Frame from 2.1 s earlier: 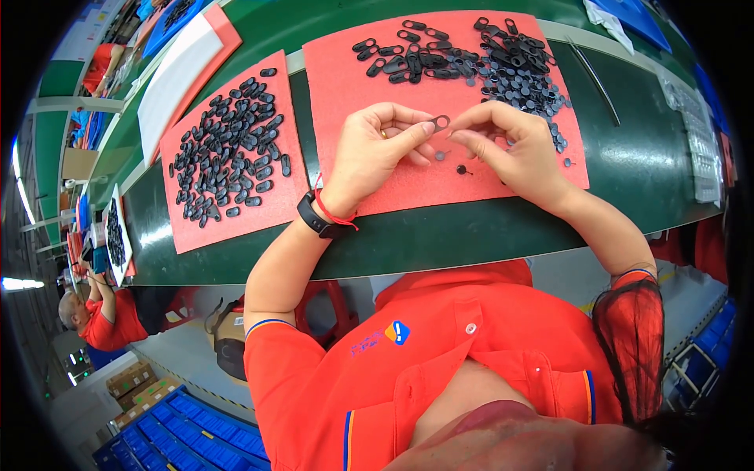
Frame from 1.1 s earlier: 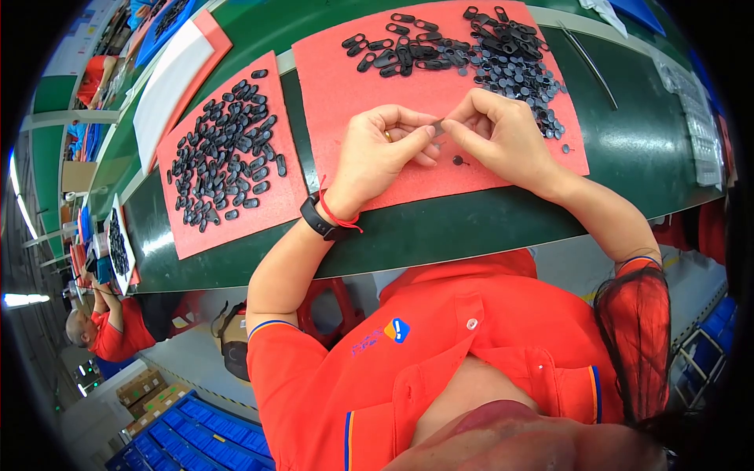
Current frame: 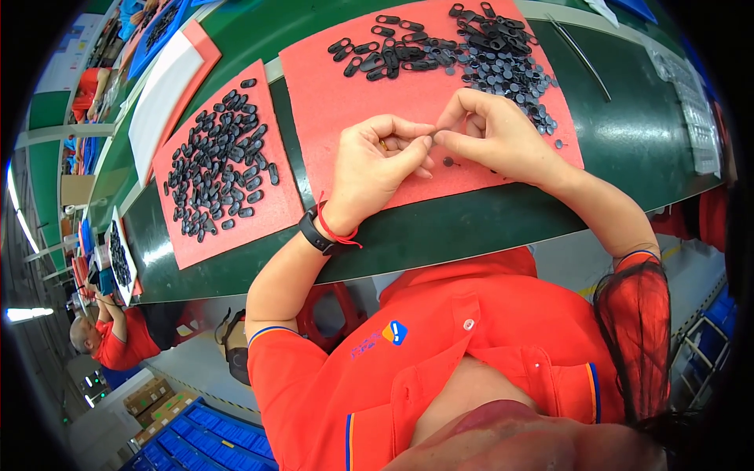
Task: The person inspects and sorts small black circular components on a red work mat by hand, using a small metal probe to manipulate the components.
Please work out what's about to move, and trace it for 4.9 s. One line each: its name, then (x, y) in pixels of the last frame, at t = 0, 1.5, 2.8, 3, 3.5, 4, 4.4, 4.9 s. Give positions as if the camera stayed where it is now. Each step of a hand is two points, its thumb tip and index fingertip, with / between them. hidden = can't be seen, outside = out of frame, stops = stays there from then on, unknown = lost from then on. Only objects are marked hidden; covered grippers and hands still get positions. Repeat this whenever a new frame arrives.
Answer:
black oval plastic frame: (430, 138) (413, 130) hidden hidden hidden hidden hidden hidden
black oval plastic frame: (352, 66) (352, 66) (352, 66) (352, 66) (352, 66) (335, 64) (417, 112) (419, 117)
small dark round disc: (424, 150) (424, 150) (424, 150) (424, 150) (424, 150) (424, 150) (431, 136) (439, 118)
left hand: (426, 138)/(430, 131) (401, 142)/(399, 137) (171, 161)/(170, 157) (178, 186)/(175, 188) (293, 91)/(284, 87) (341, 68)/(332, 70) (412, 116)/(410, 108) (416, 119)/(418, 110)
right hand: (444, 137)/(450, 130) (420, 145)/(426, 133) (447, 161)/(442, 156) (448, 159)/(444, 156) (447, 162)/(446, 151) (442, 147)/(438, 136) (444, 154)/(441, 147) (452, 116)/(447, 108)

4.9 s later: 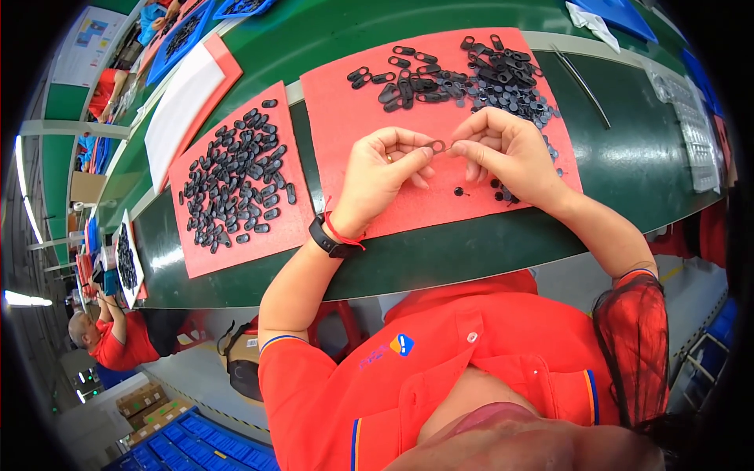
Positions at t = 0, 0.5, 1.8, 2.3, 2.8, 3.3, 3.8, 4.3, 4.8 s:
black oval plastic frame: (432, 147) (439, 155) (441, 160) (440, 161) (446, 162) stops
left hand: (430, 149)/(431, 140) (434, 153)/(438, 144) (437, 157)/(439, 152) (437, 159)/(439, 152) (443, 161)/(445, 151) (444, 163)/(445, 156) stops
right hand: (462, 147)/(458, 139) (459, 151)/(462, 147) (459, 156)/(462, 153) (456, 156)/(460, 151) (456, 160)/(461, 161) stops

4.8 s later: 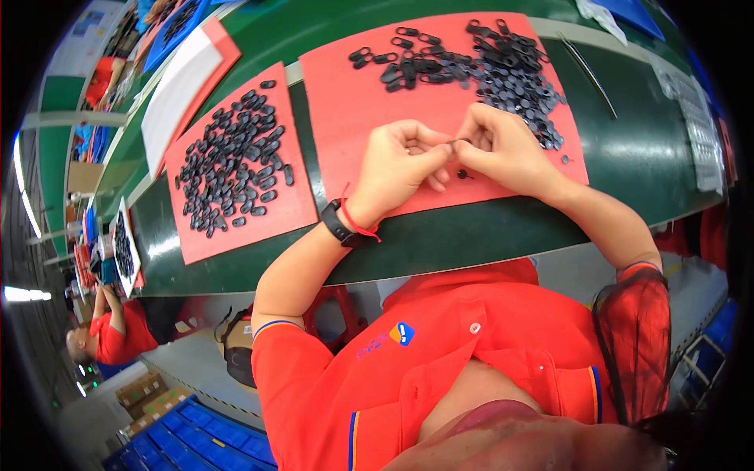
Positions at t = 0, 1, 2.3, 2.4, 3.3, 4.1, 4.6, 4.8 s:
black oval plastic frame: (363, 61) (363, 61) (406, 86) (432, 112) (431, 115) (443, 137) stops
left hand: (448, 143)/(447, 142) (195, 133)/(196, 131) (407, 88)/(398, 85) (427, 113)/(421, 108) (428, 120)/(427, 113) (437, 138)/(443, 128) stops
right hand: (459, 144)/(466, 143) (462, 182)/(455, 165) (477, 177)/(482, 166) (476, 178)/(480, 169) (484, 130)/(482, 126) (470, 133)/(461, 126) (467, 133)/(468, 126) (464, 135)/(472, 132)

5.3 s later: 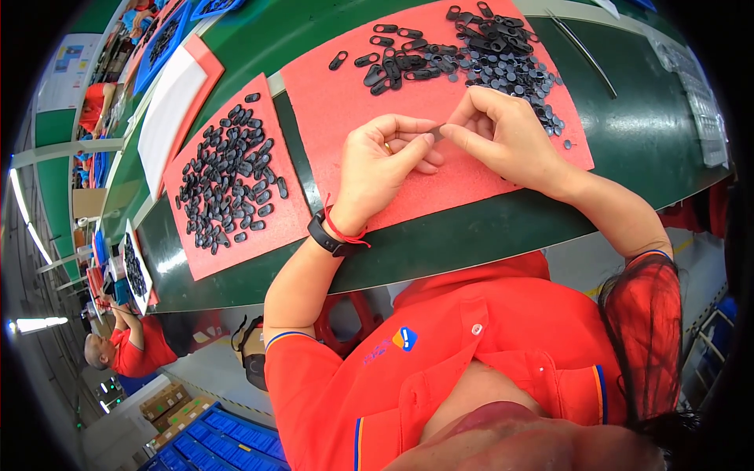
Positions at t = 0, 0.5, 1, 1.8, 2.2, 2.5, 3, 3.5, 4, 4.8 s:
black oval plastic frame: (434, 133) (434, 135) (434, 135) (440, 143) (441, 143) (441, 142) (441, 143) (441, 142) (451, 141) hidden
left hand: (429, 136)/(434, 124) (431, 137)/(434, 127) (432, 138)/(435, 129) (438, 145)/(441, 137) (438, 144)/(441, 139) (438, 143)/(441, 136) (436, 143)/(441, 137) (438, 142)/(440, 135) (445, 140)/(445, 139) (185, 167)/(184, 167)

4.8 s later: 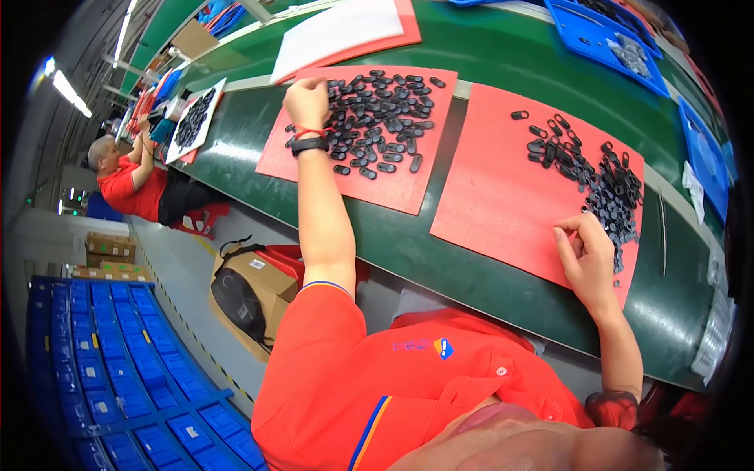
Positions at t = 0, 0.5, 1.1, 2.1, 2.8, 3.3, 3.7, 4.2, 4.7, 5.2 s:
black oval plastic frame: (520, 115) (520, 115) hidden (566, 198) (563, 202) (562, 204) (561, 205) (563, 214) stops
small dark round disc: hidden hidden hidden (590, 195) (562, 203) (559, 205) (558, 206) (558, 215) hidden hidden
left hand: (324, 81)/(322, 80) (464, 97)/(462, 82) (521, 118)/(515, 113) (559, 196)/(558, 191) (555, 197)/(559, 194) (556, 200)/(559, 197) (555, 203)/(558, 200) (557, 212)/(558, 209) unknown
right hand: (563, 230)/(567, 230) (576, 221)/(580, 218) (591, 208)/(593, 199) (595, 201)/(597, 190) (573, 209)/(575, 207) (570, 209)/(575, 210) (568, 209)/(575, 214) (567, 217)/(566, 218) stops

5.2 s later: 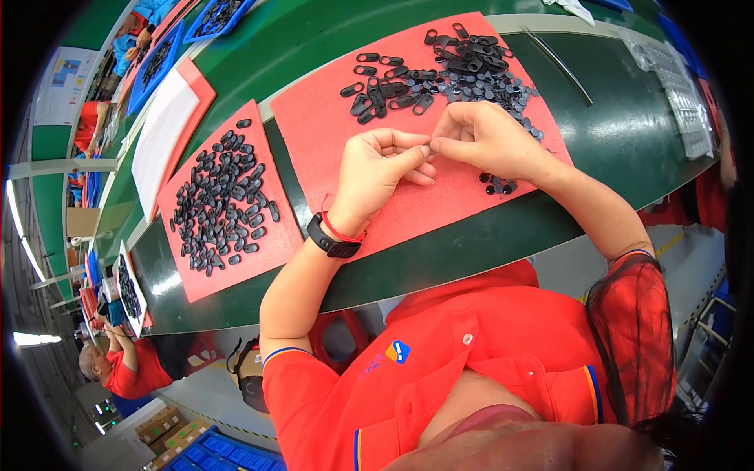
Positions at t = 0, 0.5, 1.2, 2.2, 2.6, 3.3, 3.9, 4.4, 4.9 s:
black oval plastic frame: (351, 89) (351, 89) (351, 89) (351, 89) (351, 89) (396, 124) (415, 132) (422, 142) (418, 141)
left hand: (426, 147)/(429, 141) (427, 147)/(427, 145) (426, 151)/(426, 147) (184, 176)/(178, 178) (326, 104)/(315, 98) (407, 134)/(390, 131) (420, 139)/(418, 126) (419, 144)/(419, 132) (415, 143)/(417, 132)
right hand: (439, 143)/(445, 144) (439, 145)/(447, 146) (436, 149)/(444, 146) (444, 136)/(447, 131) (450, 122)/(455, 117) (468, 126)/(470, 118) (457, 114)/(447, 105) (440, 139)/(435, 128) (433, 142)/(437, 130)

